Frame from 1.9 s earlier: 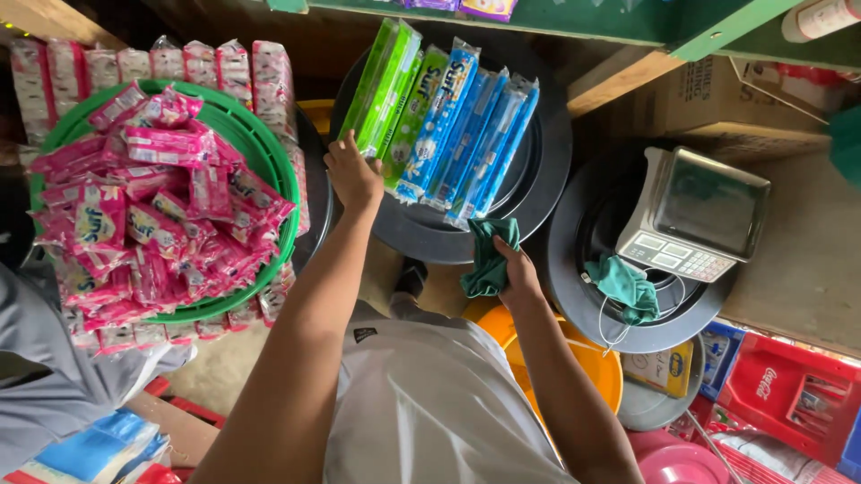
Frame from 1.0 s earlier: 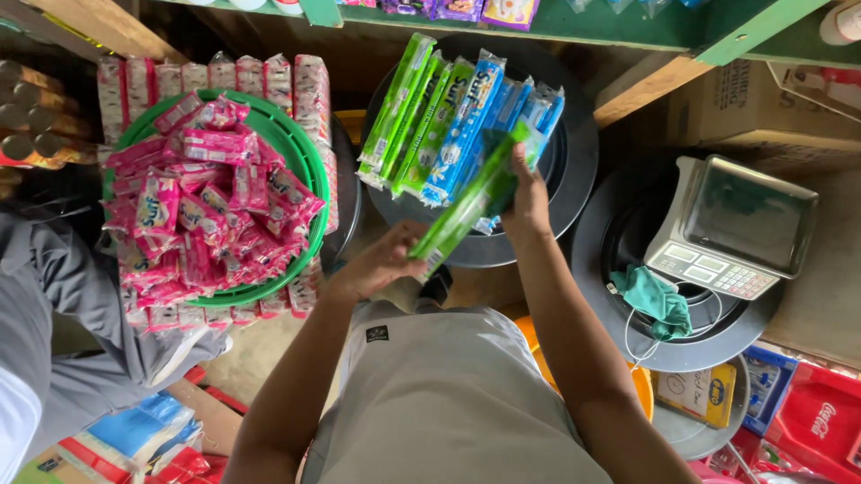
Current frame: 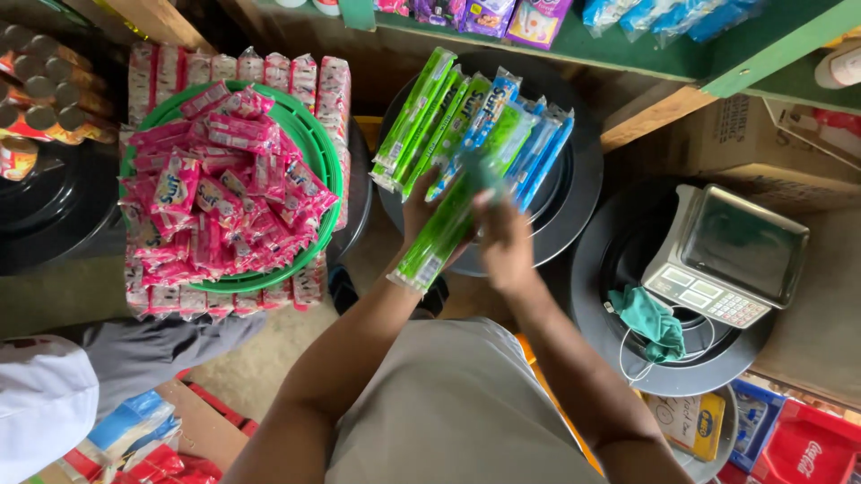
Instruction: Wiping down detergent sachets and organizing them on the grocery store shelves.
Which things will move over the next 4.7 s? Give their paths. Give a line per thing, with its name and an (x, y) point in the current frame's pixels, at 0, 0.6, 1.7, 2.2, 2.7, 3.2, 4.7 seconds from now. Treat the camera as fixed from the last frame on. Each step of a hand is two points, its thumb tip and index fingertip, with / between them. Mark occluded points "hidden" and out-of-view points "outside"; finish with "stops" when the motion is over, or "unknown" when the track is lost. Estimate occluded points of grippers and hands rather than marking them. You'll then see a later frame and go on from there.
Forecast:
green wiping cloth: (480, 175) (469, 173) (536, 96) (527, 170) (518, 134) (533, 120) (470, 180)
long green Surf detergent pack: (461, 198) (461, 180) (466, 219) (450, 208) (435, 193) (442, 213) (463, 199)
left hand: (425, 174)/(464, 165) (428, 163)/(470, 151) (472, 195)/(503, 153) (448, 176)/(482, 143) (442, 151)/(485, 135) (456, 172)/(490, 144) (439, 186)/(481, 151)
right hand: (483, 207)/(491, 188) (437, 196)/(441, 145) (534, 111)/(549, 67) (568, 150)/(532, 134) (529, 160)/(527, 123) (515, 140)/(527, 100) (454, 196)/(452, 161)

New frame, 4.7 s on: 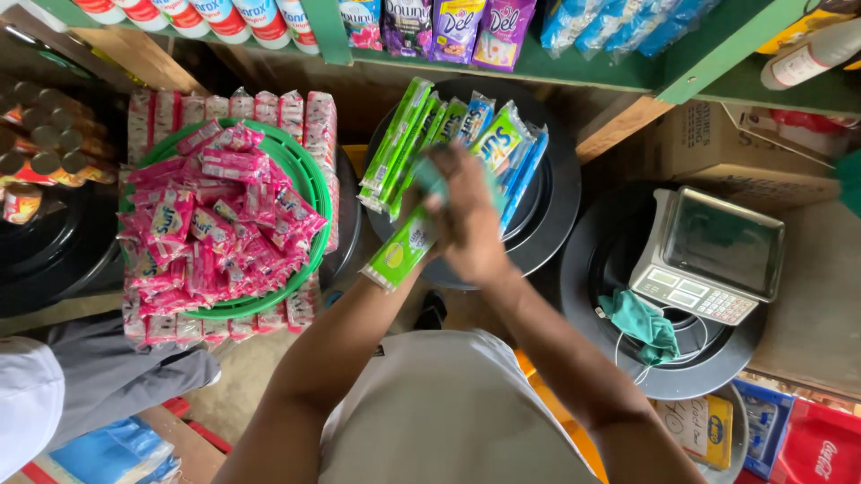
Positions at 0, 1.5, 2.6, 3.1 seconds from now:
green wiping cloth: (444, 177) (541, 162) (268, 106) outside
long green Surf detergent pack: (444, 199) (467, 196) outside outside
left hand: (419, 188)/(456, 151) (403, 222)/(426, 225) (209, 141)/(235, 60) outside
right hand: (431, 193)/(426, 161) (546, 135)/(540, 127) (226, 110)/(249, 60) outside

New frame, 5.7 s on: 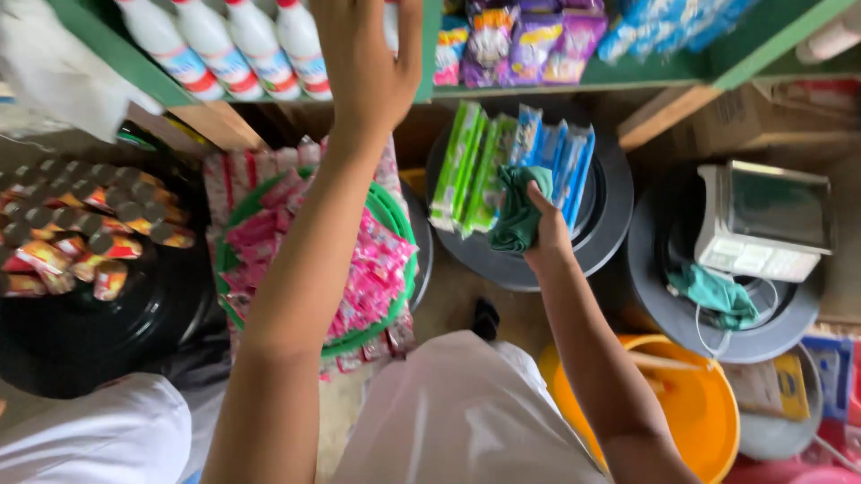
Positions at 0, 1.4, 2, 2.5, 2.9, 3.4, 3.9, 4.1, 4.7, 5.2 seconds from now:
green wiping cloth: (519, 206) (563, 235) (661, 179) (611, 202) (606, 241) (575, 291) (587, 273) (577, 289) (594, 281) (600, 300)
long green Surf detergent pack: (479, 172) (504, 186) (605, 253) (580, 261) (588, 244) (610, 213) (594, 217) (585, 221) (607, 218) (586, 205)
left hand: (419, 8)/outside (500, 255)/(500, 252) (551, 253)/(589, 268) (552, 215)/(592, 207) (536, 214)/(585, 206) (551, 193)/(611, 180) (532, 199)/(587, 183) (526, 200)/(579, 194) (531, 200)/(615, 190) (528, 192)/(582, 173)
right hand: (532, 184)/(518, 185) (581, 209)/(555, 214) (668, 161)/(645, 169) (599, 221)/(610, 194) (609, 261)/(600, 227) (577, 318)/(563, 284) (589, 293)/(573, 264) (588, 306)/(569, 282) (593, 310)/(576, 269) (593, 323)/(580, 295)

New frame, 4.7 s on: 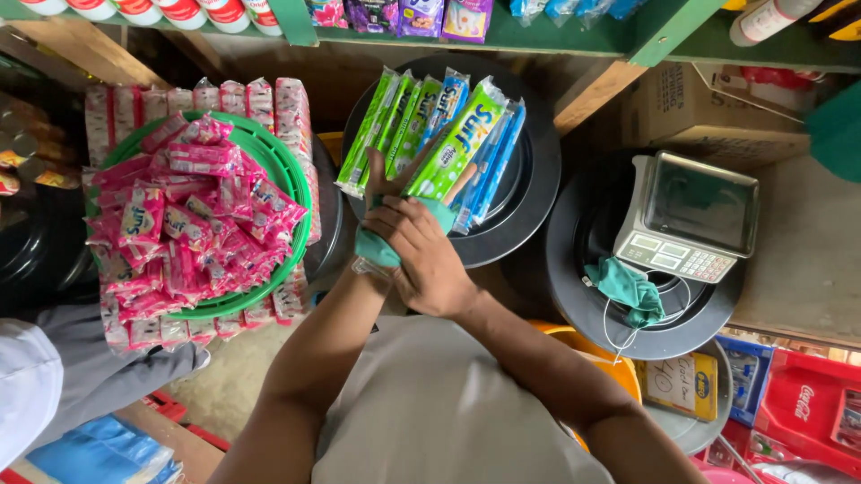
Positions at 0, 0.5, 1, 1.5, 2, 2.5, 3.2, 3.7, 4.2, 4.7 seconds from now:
green wiping cloth: (397, 235) (389, 254) (503, 128) (512, 134) (544, 131) (451, 214) (424, 217) (419, 217) (552, 150) (376, 218)
long green Surf detergent pack: (436, 172) (435, 160) (437, 210) (444, 209) (465, 203) (469, 160) (466, 169) (468, 149) (444, 184) (310, 177)
left hand: (370, 146)/(444, 141) (372, 137)/(443, 126) (434, 185)/(473, 156) (438, 199)/(482, 169) (455, 187)/(503, 162) (415, 149)/(471, 152) (406, 148)/(482, 138) (419, 117)/(492, 113) (416, 155)/(484, 146) (331, 201)/(326, 109)
right hand: (397, 267)/(371, 218) (382, 278)/(360, 245) (499, 142)/(500, 107) (510, 147)/(503, 137) (542, 128)/(538, 111) (428, 244)/(425, 177) (426, 238)/(417, 184) (398, 242)/(396, 177) (565, 137)/(556, 124) (393, 170)/(368, 181)

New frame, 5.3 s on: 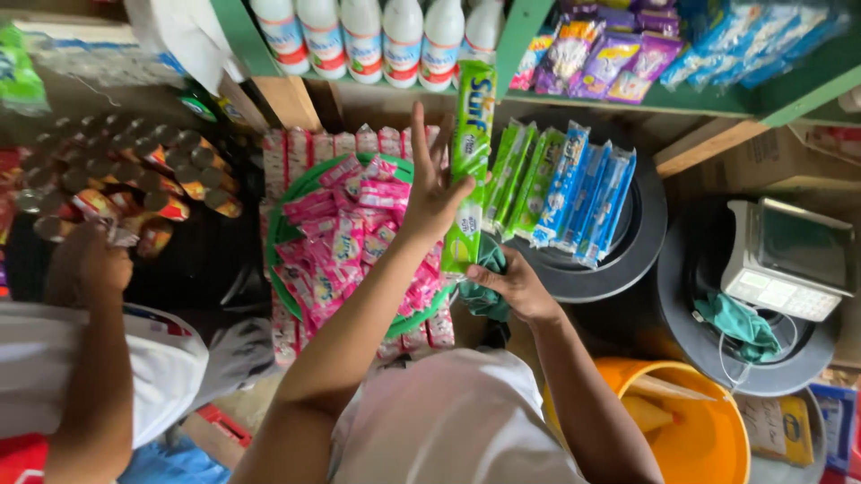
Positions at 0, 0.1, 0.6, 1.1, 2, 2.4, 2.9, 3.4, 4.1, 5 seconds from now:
green wiping cloth: (484, 280) (479, 264) (460, 159) (491, 25) outside (520, 43) (574, 243) (617, 264) (617, 280) (667, 193)
long green Surf detergent pack: (470, 168) (469, 140) outside outside outside outside hidden hidden hidden hidden
long green Surf detergent pack: hidden hidden hidden hidden hidden hidden (518, 168) (518, 168) (511, 178) (624, 217)
left hand: (472, 179)/(414, 109) (470, 163)/(415, 82) (446, 47)/outside outside outside outside (505, 176)/(522, 155) (512, 216)/(504, 197) (494, 225)/(491, 212) (592, 256)/(588, 238)
right hand: (472, 270)/(472, 266) (462, 257)/(470, 260) (448, 126)/(445, 119) outside outside outside (596, 219)/(579, 220) (627, 246)/(613, 249) (628, 260)/(614, 257) (687, 170)/(653, 170)

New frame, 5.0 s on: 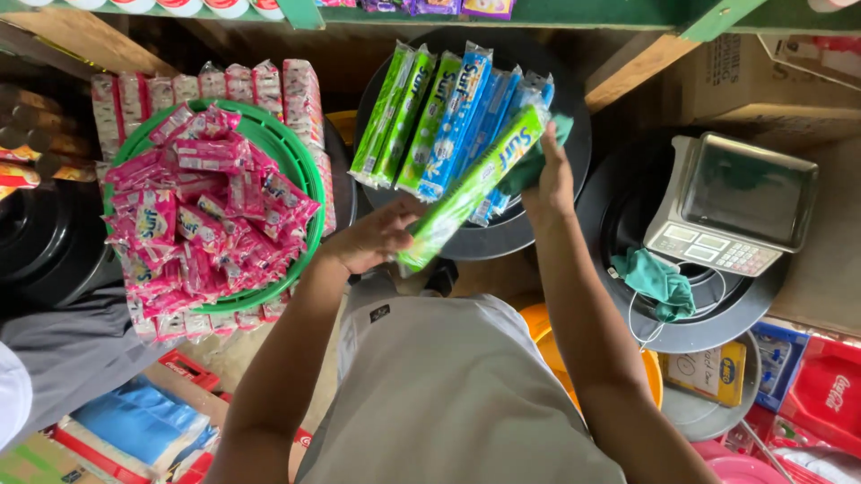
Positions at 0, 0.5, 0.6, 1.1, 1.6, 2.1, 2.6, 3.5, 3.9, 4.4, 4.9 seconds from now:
green wiping cloth: (535, 155) (534, 162) (541, 157) (470, 183) (448, 196) (458, 179) (455, 183) (555, 134) (562, 140) (463, 182) (488, 147)
long green Surf detergent pack: (474, 188) (449, 217) (458, 209) (463, 168) (465, 132) (471, 133) (462, 148) (456, 177) (460, 198) (446, 190) (454, 179)
left hand: (406, 243)/(421, 216) (444, 158)/(491, 154) (451, 162)/(496, 162) (451, 144)/(486, 141) (442, 102)/(494, 96) (451, 99)/(513, 92) (443, 102)/(489, 88) (459, 144)/(499, 146) (453, 157)/(479, 142) (423, 150)/(451, 150) (409, 129)/(485, 122)
right hand: (555, 127)/(525, 124) (529, 141)/(519, 140) (540, 138)/(532, 135) (460, 210)/(452, 155) (415, 235)/(399, 186) (425, 209)/(414, 158) (425, 209)/(406, 173) (599, 126)/(568, 102) (597, 127)/(566, 106) (455, 213)/(444, 152) (469, 159)/(479, 110)

